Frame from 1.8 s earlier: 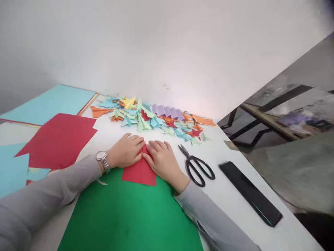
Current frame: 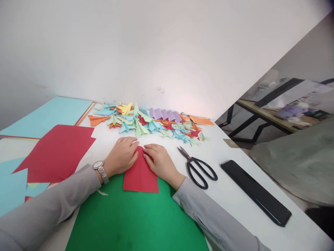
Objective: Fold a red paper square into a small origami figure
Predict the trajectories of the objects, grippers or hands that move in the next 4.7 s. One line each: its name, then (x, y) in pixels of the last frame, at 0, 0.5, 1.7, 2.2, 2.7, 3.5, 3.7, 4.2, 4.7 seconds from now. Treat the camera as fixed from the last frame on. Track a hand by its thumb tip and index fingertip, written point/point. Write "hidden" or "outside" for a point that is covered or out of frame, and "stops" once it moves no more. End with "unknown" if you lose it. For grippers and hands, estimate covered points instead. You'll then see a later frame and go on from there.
left hand: (137, 150)/(141, 144) (136, 148)/(136, 140) (137, 150)/(144, 149) (139, 154)/(141, 158) stops
right hand: (145, 154)/(141, 151) (142, 156)/(141, 151) (146, 153)/(143, 147) (146, 153)/(143, 147) (146, 153)/(143, 147) (146, 153)/(143, 147) (146, 153)/(144, 147) (146, 153)/(144, 147) (146, 153)/(143, 144)

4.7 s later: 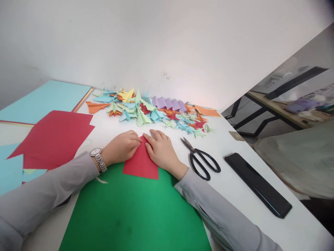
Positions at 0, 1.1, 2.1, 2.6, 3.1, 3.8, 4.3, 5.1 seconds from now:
small folded red paper: (141, 162) (140, 162) (141, 161) (141, 160) (140, 159) (140, 156) (136, 166) (134, 164)
left hand: (139, 143)/(142, 148) (139, 143)/(142, 148) (138, 145)/(139, 150) (135, 146)/(136, 153) (130, 147)/(128, 154) (141, 142)/(137, 139) (147, 148)/(142, 148) (142, 141)/(143, 144)
right hand: (147, 143)/(143, 134) (146, 142)/(143, 132) (146, 142)/(143, 134) (146, 142)/(143, 133) (145, 142)/(141, 134) (145, 141)/(141, 133) (143, 140)/(146, 142) (142, 138)/(148, 144)

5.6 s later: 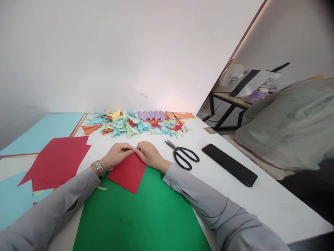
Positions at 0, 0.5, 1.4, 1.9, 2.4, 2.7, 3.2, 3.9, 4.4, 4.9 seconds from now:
small folded red paper: (129, 172) (130, 174) (134, 167) (130, 176) (126, 179) (125, 178) (127, 173) (127, 176) (125, 180) (126, 180)
left hand: (133, 150)/(136, 152) (133, 152)/(135, 154) (128, 150)/(126, 152) (135, 153)/(134, 156) (134, 155)/(133, 159) (133, 154)/(132, 158) (133, 150)/(132, 154) stops
right hand: (133, 149)/(136, 153) (134, 150)/(137, 154) (140, 143)/(145, 146) (134, 151)/(137, 153) (136, 156)/(137, 157) (137, 155)/(138, 155) (140, 149)/(140, 150) (136, 150)/(138, 151) (135, 152)/(136, 154) (135, 152)/(136, 154)

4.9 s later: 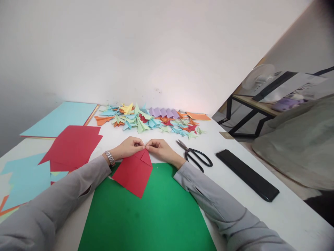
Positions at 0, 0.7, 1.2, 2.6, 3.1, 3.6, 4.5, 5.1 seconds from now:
small folded red paper: (134, 173) (144, 160) (137, 173) (138, 173) (141, 165) (142, 158) (145, 157) (145, 162)
left hand: (145, 148)/(143, 151) (139, 142)/(137, 144) (148, 150)/(146, 153) (147, 147)/(144, 151) (144, 139)/(140, 143) (141, 134)/(137, 137) (146, 141)/(145, 143) (145, 137)/(137, 147)
right hand: (145, 148)/(146, 149) (157, 139)/(158, 140) (146, 146)/(148, 148) (145, 151)/(147, 153) (149, 149)/(150, 152) (149, 143)/(150, 147) (147, 143)/(149, 146) (145, 145)/(147, 149)

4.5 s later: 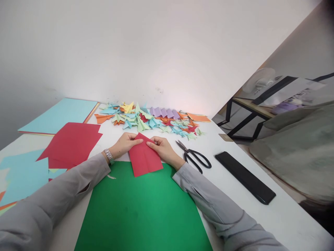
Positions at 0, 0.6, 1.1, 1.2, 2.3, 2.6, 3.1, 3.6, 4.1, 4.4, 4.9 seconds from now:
small folded red paper: (144, 156) (145, 162) (147, 151) (147, 149) (144, 156) (145, 157) (146, 159) (146, 160) (143, 160) stops
left hand: (146, 140)/(145, 142) (145, 136)/(137, 146) (145, 136)/(137, 144) (145, 136)/(140, 142) (139, 144)/(145, 144) (141, 145)/(145, 146) (143, 145)/(146, 145) (142, 148)/(143, 148) stops
right hand: (146, 142)/(148, 146) (145, 144)/(147, 148) (151, 137)/(153, 140) (152, 136)/(153, 140) (148, 142)/(147, 141) (152, 143)/(152, 141) (150, 145)/(152, 146) (152, 145)/(153, 148) (147, 148)/(148, 147) (144, 153)/(141, 146) (149, 148)/(142, 146)

